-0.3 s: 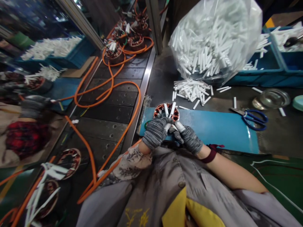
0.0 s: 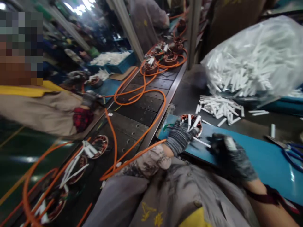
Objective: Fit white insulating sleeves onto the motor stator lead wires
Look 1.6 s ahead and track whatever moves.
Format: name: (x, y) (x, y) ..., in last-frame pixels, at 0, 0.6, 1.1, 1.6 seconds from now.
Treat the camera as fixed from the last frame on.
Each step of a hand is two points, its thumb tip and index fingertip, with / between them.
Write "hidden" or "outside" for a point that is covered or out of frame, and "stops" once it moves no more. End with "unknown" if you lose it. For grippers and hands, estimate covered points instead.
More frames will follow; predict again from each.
copper-wound stator with orange cable: (191, 126) (145, 112) (128, 109) (128, 109)
white insulating sleeve: (202, 143) (148, 103) (127, 104) (127, 104)
left hand: (190, 140)/(197, 131) (147, 114)/(145, 103) (157, 114)/(154, 105) (158, 115)/(160, 110)

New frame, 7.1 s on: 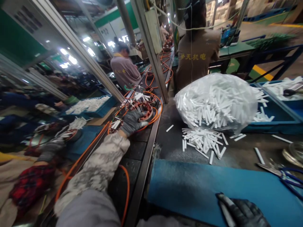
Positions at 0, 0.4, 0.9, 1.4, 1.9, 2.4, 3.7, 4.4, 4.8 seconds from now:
copper-wound stator with orange cable: (143, 112) (154, 157) (191, 190) (194, 186) (186, 175) hidden (194, 180) (191, 182) (192, 186)
left hand: (149, 122)/(146, 115) (159, 170)/(160, 160) (149, 147)/(154, 140) (175, 148)/(176, 142) (187, 163)/(185, 153) (222, 223)/(222, 211) (201, 183)/(189, 178) (193, 179)/(198, 172) (194, 181)/(198, 178)
right hand: (230, 206)/(219, 196) (228, 203)/(221, 194) (197, 207)/(191, 187) (201, 210)/(193, 193) (198, 167)/(185, 163) (215, 198)/(207, 176) (203, 187)/(198, 164) (201, 192)/(196, 180) (200, 188)/(194, 182)

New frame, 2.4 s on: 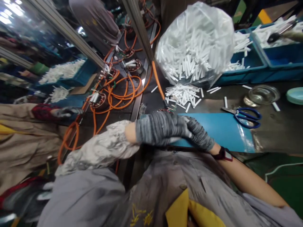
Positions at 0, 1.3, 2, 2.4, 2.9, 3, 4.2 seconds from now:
copper-wound stator with orange cable: hidden (168, 123) (166, 124) (166, 126) (168, 128) (171, 129) (163, 123)
left hand: (178, 137)/(181, 134) (173, 125)/(165, 123) (167, 122)/(172, 118) (167, 123)/(171, 122) (177, 127)/(179, 122) (180, 128)/(183, 122) (160, 131)/(170, 124)
right hand: (181, 131)/(177, 119) (173, 125)/(172, 112) (171, 128)/(170, 123) (171, 126)/(168, 124) (177, 127)/(179, 122) (182, 129)/(185, 124) (169, 129)/(174, 139)

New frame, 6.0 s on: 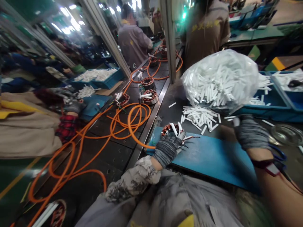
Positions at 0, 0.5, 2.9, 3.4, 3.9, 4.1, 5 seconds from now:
copper-wound stator with orange cable: (172, 135) (174, 132) (81, 195) stops
copper-wound stator with orange cable: (150, 97) (150, 97) (150, 97) (146, 112) (146, 116) (161, 132) (175, 143)
white insulating sleeve: (231, 120) (207, 136) hidden hidden hidden hidden hidden
right hand: (232, 121)/(234, 122) (202, 137)/(200, 134) (197, 158)/(192, 155) (197, 158)/(192, 154) (196, 158)/(191, 154) (195, 155)/(190, 153) (184, 148)/(177, 140)

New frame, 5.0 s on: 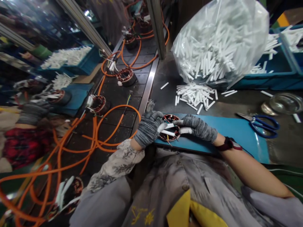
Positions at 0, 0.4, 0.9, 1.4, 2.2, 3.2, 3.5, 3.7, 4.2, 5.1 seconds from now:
copper-wound stator with orange cable: (169, 128) (170, 127) (171, 128) (174, 128) (173, 128) (171, 128) (171, 128) (172, 128) (172, 128) (168, 120)
left hand: (165, 123)/(165, 124) (169, 126)/(169, 123) (172, 128)/(175, 120) (179, 128)/(179, 124) (175, 120)/(171, 106) (173, 132)/(179, 118) (173, 130)/(178, 117) (176, 131)/(179, 121) (167, 144)/(173, 121) (167, 131)/(169, 119)
right hand: (179, 131)/(172, 124) (168, 127)/(176, 128) (175, 127)/(172, 126) (183, 124)/(179, 117) (189, 131)/(185, 123) (177, 129)/(172, 130) (173, 128)/(172, 129) (177, 130)/(173, 126) (197, 112)/(195, 111) (195, 120)/(192, 117)

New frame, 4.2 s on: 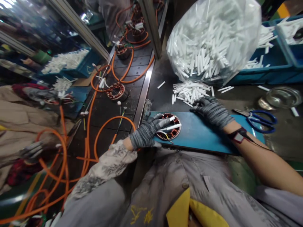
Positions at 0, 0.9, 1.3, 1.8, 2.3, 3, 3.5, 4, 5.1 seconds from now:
copper-wound stator with orange cable: (169, 127) (165, 119) (167, 119) (163, 117) (165, 119) (165, 118) (165, 119) stops
white insulating sleeve: (227, 90) (227, 90) (226, 91) (224, 91) (193, 118) (170, 125) (175, 130) (176, 128) (177, 125)
left hand: (165, 143)/(170, 119) (164, 129)/(166, 117) (167, 121)/(172, 121) (180, 118)/(180, 115) (169, 128)/(164, 115) (166, 129)/(168, 122) (166, 129)/(167, 123) (166, 133)/(165, 120) (169, 129)/(165, 119)
right hand: (194, 110)/(192, 109) (191, 118)/(189, 115) (222, 90)/(220, 84) (224, 90)/(224, 91) (197, 118)/(192, 113) (178, 126)/(174, 124) (169, 131)/(171, 131) (177, 117)/(174, 124) (200, 100)/(202, 97)

